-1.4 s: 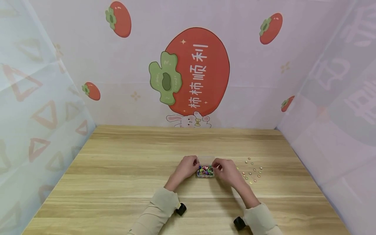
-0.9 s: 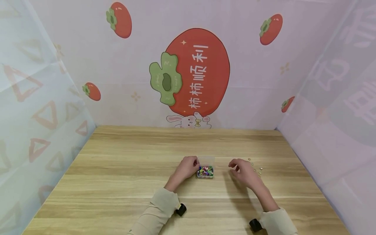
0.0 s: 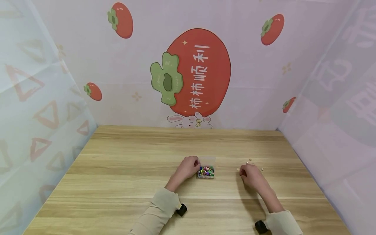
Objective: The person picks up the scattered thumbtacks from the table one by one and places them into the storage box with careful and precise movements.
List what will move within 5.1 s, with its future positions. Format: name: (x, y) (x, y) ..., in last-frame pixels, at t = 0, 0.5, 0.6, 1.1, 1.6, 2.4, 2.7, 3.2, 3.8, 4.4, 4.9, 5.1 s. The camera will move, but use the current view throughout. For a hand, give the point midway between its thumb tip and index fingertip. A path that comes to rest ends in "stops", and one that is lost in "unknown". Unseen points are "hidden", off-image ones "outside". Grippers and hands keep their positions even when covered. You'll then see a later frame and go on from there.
brass thumbtack: (241, 174) (239, 172) (236, 171) (226, 170) (218, 170) (209, 168) hidden hidden hidden hidden hidden hidden
brass thumbtack: (244, 177) (244, 177) (244, 177) (244, 177) (244, 177) (244, 177) (244, 177) hidden hidden (237, 176) stops
right hand: (239, 177) (237, 173) (236, 173) (225, 171) (217, 172) (208, 171) (206, 170) (218, 171) (233, 178) stops

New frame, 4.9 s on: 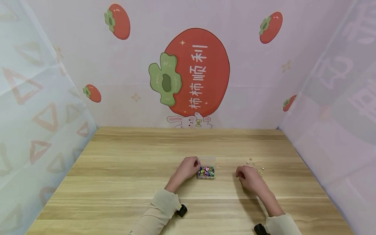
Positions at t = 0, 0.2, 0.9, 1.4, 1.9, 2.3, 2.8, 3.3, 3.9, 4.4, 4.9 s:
brass thumbtack: (237, 176) (236, 176) (233, 172) (230, 171) (229, 171) (226, 170) (220, 170) (217, 171) (216, 171) (214, 169) hidden
right hand: (237, 179) (236, 178) (233, 174) (230, 173) (227, 173) (225, 172) (219, 173) (216, 173) (213, 174) (210, 172) (213, 170)

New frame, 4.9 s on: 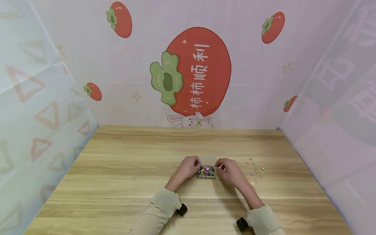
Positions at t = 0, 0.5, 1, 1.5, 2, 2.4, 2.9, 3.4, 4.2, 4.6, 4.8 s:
gold thumbtack: (238, 169) (238, 169) (238, 169) (239, 170) (235, 168) (228, 168) (221, 170) (216, 170) (208, 168) hidden hidden
right hand: (214, 169) (232, 167) (237, 172) (239, 172) (234, 170) (227, 171) (219, 171) (213, 172) (206, 169) (206, 169) (209, 170)

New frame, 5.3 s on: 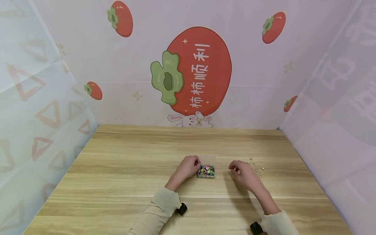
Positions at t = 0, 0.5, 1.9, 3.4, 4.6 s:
brass thumbtack: hidden hidden (242, 177) (218, 170) hidden
right hand: (229, 171) (242, 176) (241, 178) (216, 172) (209, 168)

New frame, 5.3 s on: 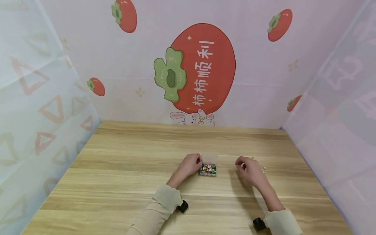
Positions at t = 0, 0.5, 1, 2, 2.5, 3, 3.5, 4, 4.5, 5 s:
brass thumbtack: hidden hidden (254, 173) (243, 170) (230, 170) (219, 169) (212, 168) (207, 167) hidden hidden
right hand: (235, 166) (250, 174) (253, 176) (242, 172) (228, 171) (217, 171) (210, 170) (205, 168) (219, 168) (238, 173)

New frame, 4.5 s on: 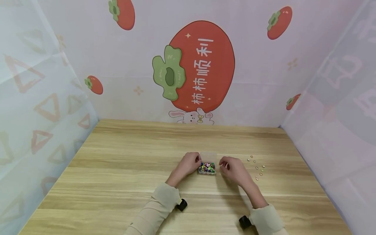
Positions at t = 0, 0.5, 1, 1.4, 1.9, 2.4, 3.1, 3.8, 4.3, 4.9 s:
gold thumbtack: hidden hidden hidden (249, 178) (247, 177) (244, 177) (240, 172) (219, 165) (207, 162) hidden
right hand: (218, 167) (237, 172) (247, 181) (248, 180) (249, 180) (246, 179) (240, 174) (217, 167) (205, 163) (205, 163)

